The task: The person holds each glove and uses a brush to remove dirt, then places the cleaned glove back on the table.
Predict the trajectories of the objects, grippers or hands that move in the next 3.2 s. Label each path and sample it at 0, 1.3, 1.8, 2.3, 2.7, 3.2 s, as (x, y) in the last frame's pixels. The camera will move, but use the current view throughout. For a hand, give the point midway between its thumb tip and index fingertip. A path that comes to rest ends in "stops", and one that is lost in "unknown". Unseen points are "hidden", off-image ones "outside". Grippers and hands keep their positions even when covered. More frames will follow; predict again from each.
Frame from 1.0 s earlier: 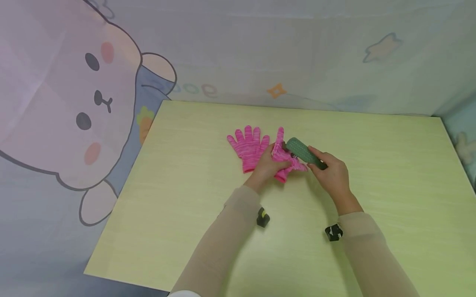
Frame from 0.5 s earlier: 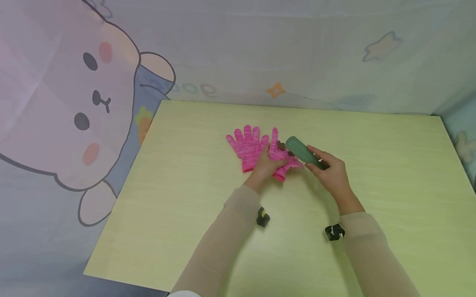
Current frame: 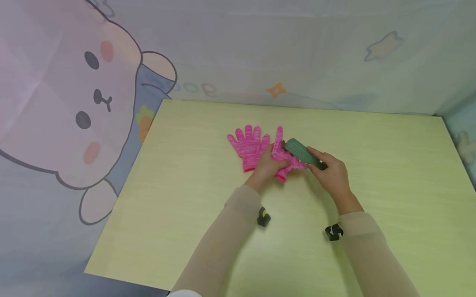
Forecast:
green cleaning brush: (304, 153) (321, 144) (304, 153) (305, 151) (303, 152) hidden
right hand: (302, 157) (315, 147) (302, 156) stops

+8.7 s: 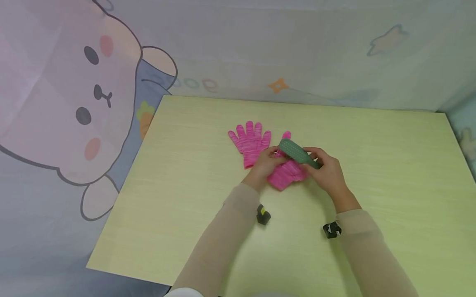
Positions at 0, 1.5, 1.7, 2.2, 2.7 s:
left hand: (282, 153) (277, 148) (273, 147) (277, 148) unknown

